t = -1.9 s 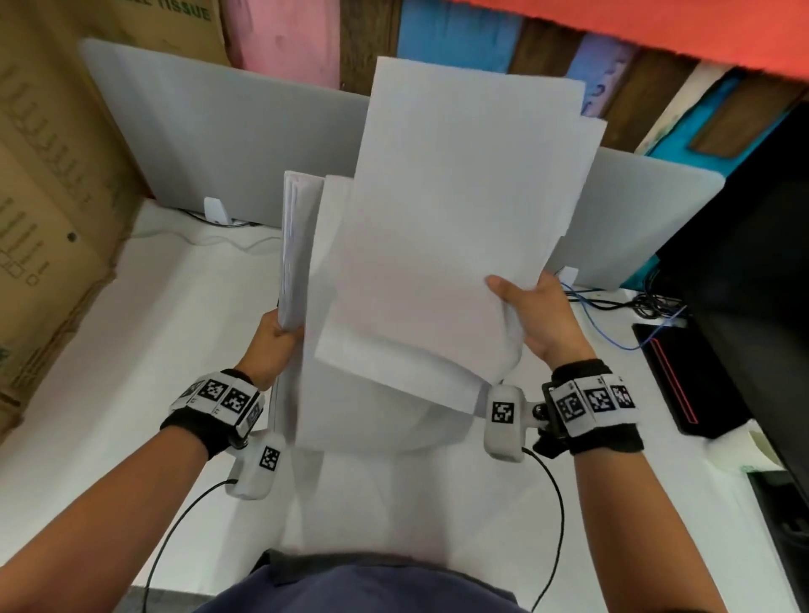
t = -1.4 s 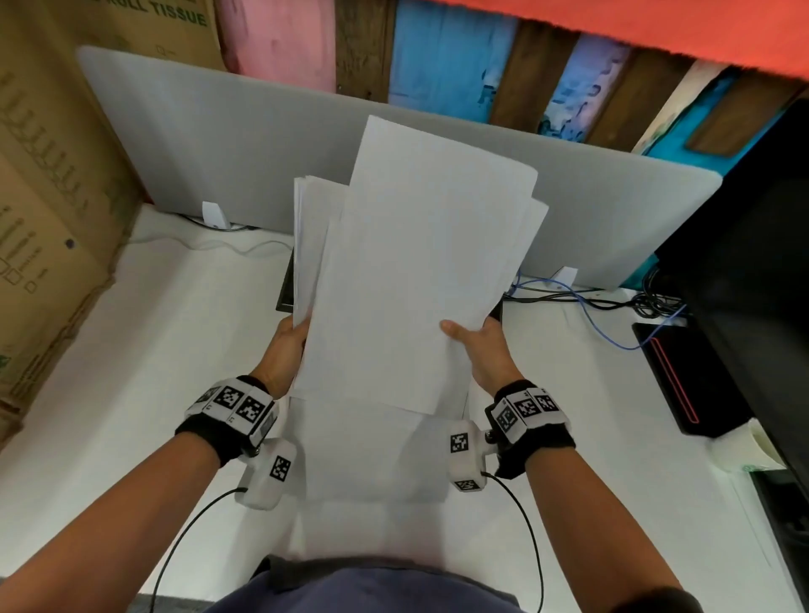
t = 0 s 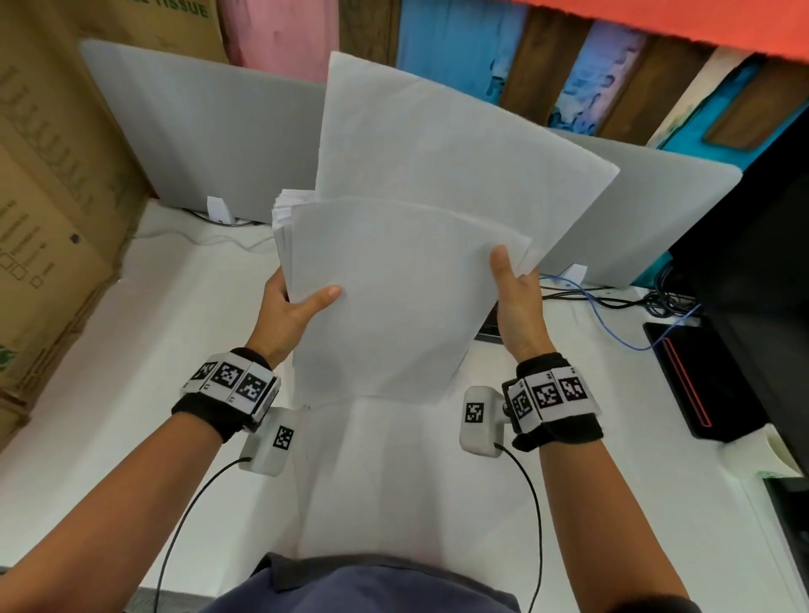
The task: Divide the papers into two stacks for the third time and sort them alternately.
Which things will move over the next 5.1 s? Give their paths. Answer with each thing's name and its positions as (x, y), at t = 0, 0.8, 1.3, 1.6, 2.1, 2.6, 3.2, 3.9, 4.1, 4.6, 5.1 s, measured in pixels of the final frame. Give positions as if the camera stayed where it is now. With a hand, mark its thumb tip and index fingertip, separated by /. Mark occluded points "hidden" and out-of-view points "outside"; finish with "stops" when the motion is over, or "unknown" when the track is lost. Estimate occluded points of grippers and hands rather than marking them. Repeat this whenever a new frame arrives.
stack of white paper: (392, 297) (395, 295) (400, 266) (391, 291) (386, 295) (394, 300) (401, 300) (385, 289) (388, 272) (386, 298) (387, 304)
left hand: (339, 287)/(330, 259) (338, 288)/(331, 258) (340, 279)/(334, 263) (330, 268)/(315, 245) (308, 213)/(302, 209) (274, 196)/(300, 205) (286, 188)/(302, 200) (344, 293)/(313, 258) (330, 284)/(311, 263) (289, 200)/(300, 216) (303, 230)/(299, 219)
right hand: (494, 244)/(491, 235) (509, 211)/(516, 186) (433, 309)/(444, 290) (457, 259)/(467, 250) (516, 211)/(497, 207) (503, 225)/(501, 209) (549, 206)/(501, 208) (432, 304)/(443, 285) (431, 292)/(444, 275) (501, 206)/(470, 225) (469, 240)/(474, 229)

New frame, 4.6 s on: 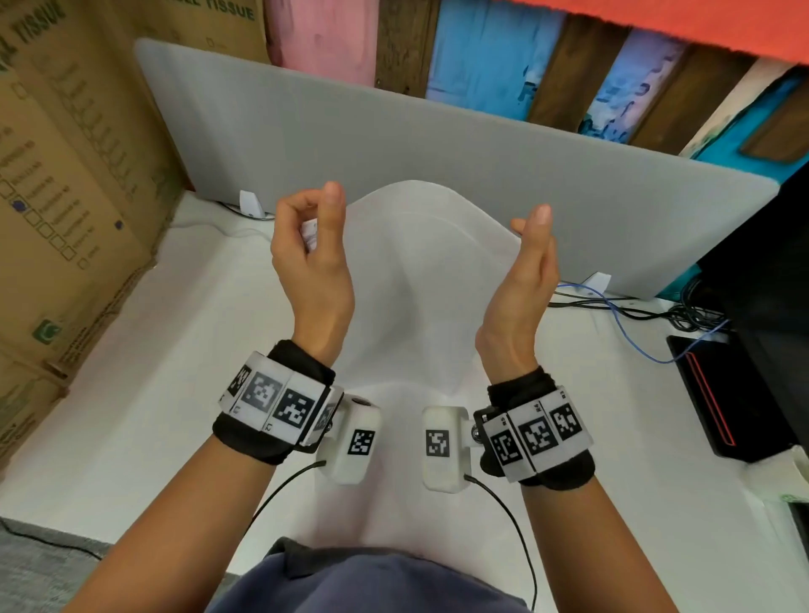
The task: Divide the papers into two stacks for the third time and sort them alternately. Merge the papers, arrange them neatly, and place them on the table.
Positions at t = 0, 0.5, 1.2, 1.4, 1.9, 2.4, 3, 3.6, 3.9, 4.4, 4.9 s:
stack of white paper: (415, 291) (414, 297) (399, 303) (402, 293) (418, 242) (403, 323) (413, 428) (397, 427) (405, 420) (407, 378) (428, 282)
left hand: (330, 192)/(337, 209) (339, 222)/(335, 211) (354, 301)/(345, 279) (360, 303)/(347, 280) (353, 289)/(362, 273) (354, 315)/(356, 307) (373, 397)/(355, 409) (362, 397)/(358, 399) (371, 388)/(373, 377) (356, 345)/(356, 323) (361, 282)/(342, 254)
right hand: (533, 206)/(499, 224) (497, 239)/(502, 229) (439, 316)/(459, 290) (432, 314)/(445, 296) (456, 288)/(477, 261) (443, 328)/(450, 311) (448, 410)/(476, 399) (441, 403)/(446, 390) (441, 406)/(456, 387) (442, 382)/(445, 368) (465, 311)/(482, 287)

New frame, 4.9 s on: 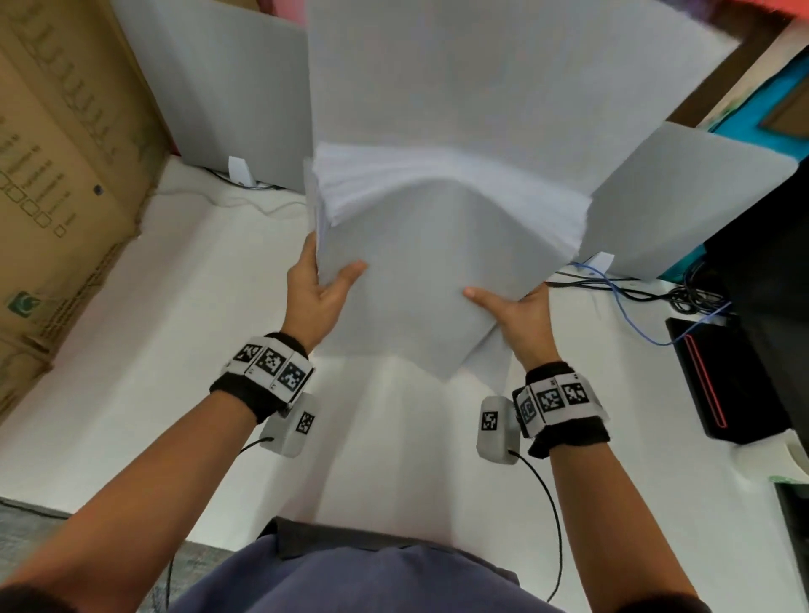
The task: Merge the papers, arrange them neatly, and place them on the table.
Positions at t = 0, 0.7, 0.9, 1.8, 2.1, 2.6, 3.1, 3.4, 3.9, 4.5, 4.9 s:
stack of white paper: (430, 259) (419, 271) (418, 270) (430, 266) (431, 264) (428, 242) (433, 256) (438, 256) (435, 264) (436, 267) (428, 274)
left hand: (358, 257)/(338, 227) (364, 236)/(360, 196) (361, 229)/(357, 194) (376, 235)/(368, 207) (375, 225)/(373, 208) (379, 213)/(372, 197) (390, 223)/(382, 198) (391, 233)/(376, 205) (387, 238)/(382, 204) (387, 237)/(381, 200) (388, 234)/(385, 197)
right hand: (467, 290)/(486, 265) (532, 284)/(515, 293) (507, 278)/(493, 276) (498, 250)/(527, 224) (596, 187)/(583, 151) (473, 256)/(491, 237) (479, 261)/(493, 249) (487, 255)/(505, 236) (565, 97)/outside (503, 59)/(486, 55) (405, 191)/(417, 161)

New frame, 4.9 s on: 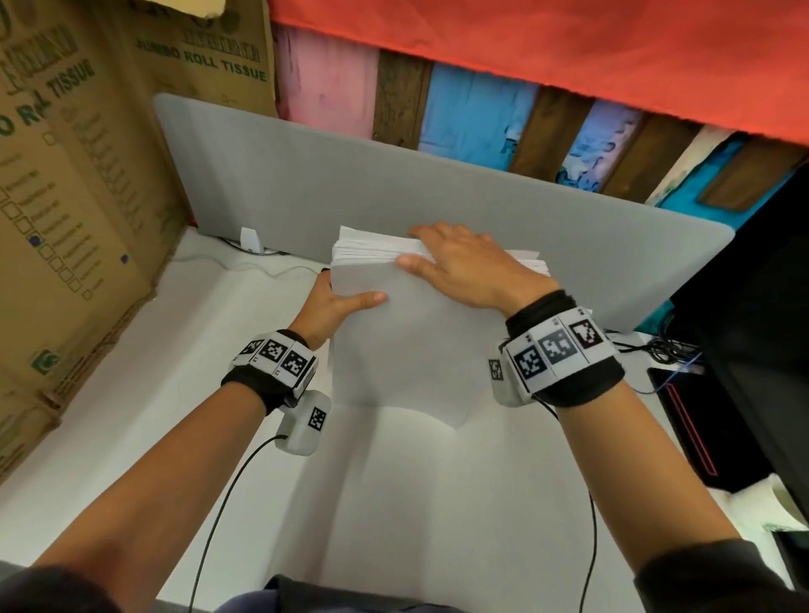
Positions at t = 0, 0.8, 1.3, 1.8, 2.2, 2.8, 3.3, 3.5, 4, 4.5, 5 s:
stack of white paper: (420, 329) (427, 331) (426, 294) (422, 312) (430, 310) (431, 316) (424, 315) (418, 315) (418, 326) (424, 314) (423, 320)
left hand: (385, 294)/(382, 264) (381, 306)/(376, 285) (374, 283)/(365, 273) (368, 254)/(360, 245) (357, 214)/(360, 231) (345, 223)/(349, 216) (367, 259)/(347, 238) (366, 303)/(348, 276) (372, 300)/(345, 267) (370, 291)/(354, 266) (372, 282)/(355, 256)
right hand: (399, 260)/(409, 235) (469, 326)/(480, 308) (475, 323)/(486, 301) (467, 299)/(487, 284) (526, 258)/(497, 271) (521, 267)/(503, 264) (470, 299)/(493, 283) (463, 320)/(477, 305) (461, 323)/(483, 297) (464, 319)/(479, 305) (482, 286)/(500, 243)

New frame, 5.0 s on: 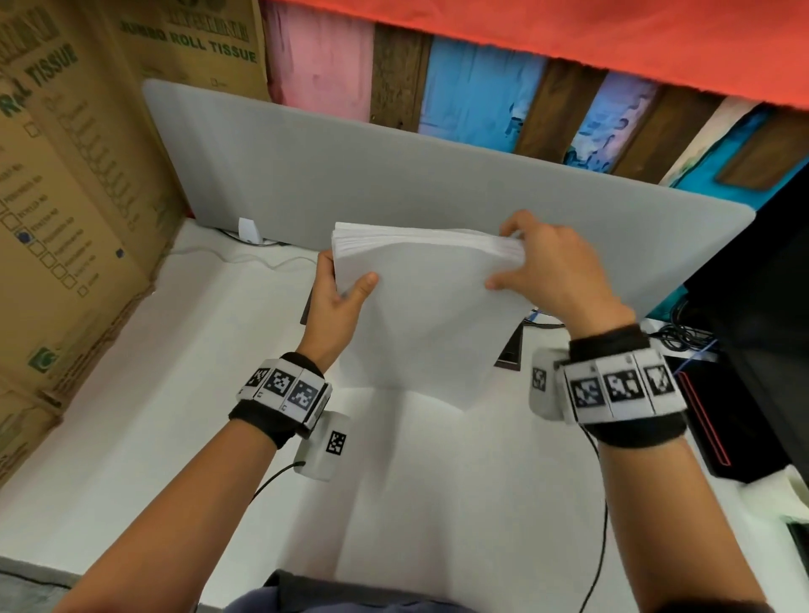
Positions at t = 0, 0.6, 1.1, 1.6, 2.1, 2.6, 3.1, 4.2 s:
stack of white paper: (423, 313) (430, 305) (473, 281) (475, 287) (438, 257) (423, 336) (420, 343) (425, 350)
left hand: (370, 274)/(352, 247) (387, 304)/(371, 268) (341, 295)/(340, 286) (367, 284)/(363, 269) (361, 290)/(364, 288) (359, 352)/(349, 337) (336, 321)/(335, 313) (326, 290)/(322, 295)
right hand: (485, 276)/(504, 231) (423, 252)/(423, 229) (558, 238)/(562, 209) (565, 280)/(577, 260) (502, 275)/(513, 265) (480, 366)/(496, 349) (494, 353)/(510, 337) (508, 361)/(519, 338)

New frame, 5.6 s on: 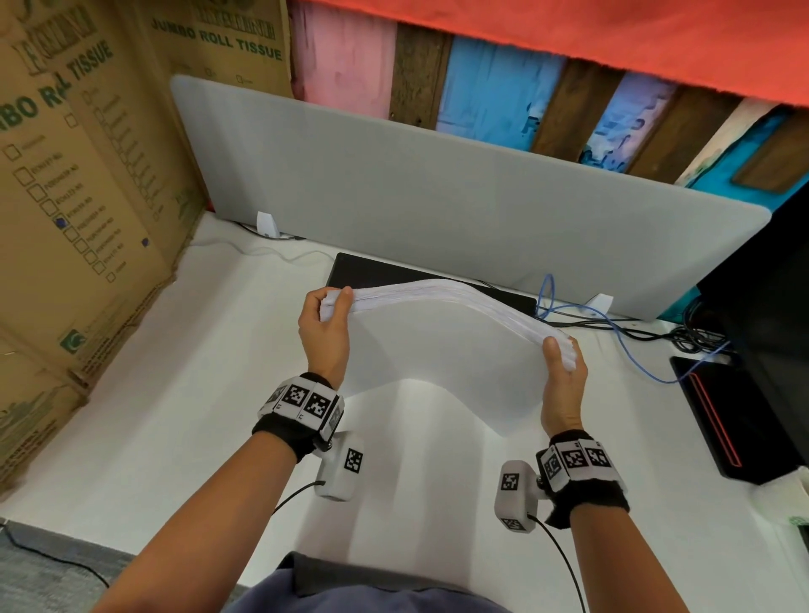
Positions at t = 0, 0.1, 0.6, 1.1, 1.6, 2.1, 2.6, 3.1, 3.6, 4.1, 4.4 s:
stack of white paper: (445, 341) (445, 340) (445, 337) (447, 333) (439, 341) (442, 320) (432, 347) (430, 357) (430, 353) (432, 309) (432, 318)
left hand: (343, 287)/(341, 291) (344, 288)/(340, 289) (345, 304)/(341, 293) (354, 305)/(344, 294) (357, 321)/(329, 290) (340, 298)/(319, 280) (350, 334)/(343, 308) (353, 332)/(343, 301) (337, 317)/(340, 302) (438, 284)/(424, 274) (435, 262)/(401, 267)
right hand: (546, 337)/(542, 326) (547, 340)/(542, 329) (525, 350)/(539, 334) (530, 339)/(541, 330) (516, 346)/(529, 324) (533, 334)/(546, 306) (505, 356)/(513, 332) (501, 359)/(513, 331) (504, 353)/(518, 328) (457, 269)/(459, 240) (430, 259)/(447, 246)

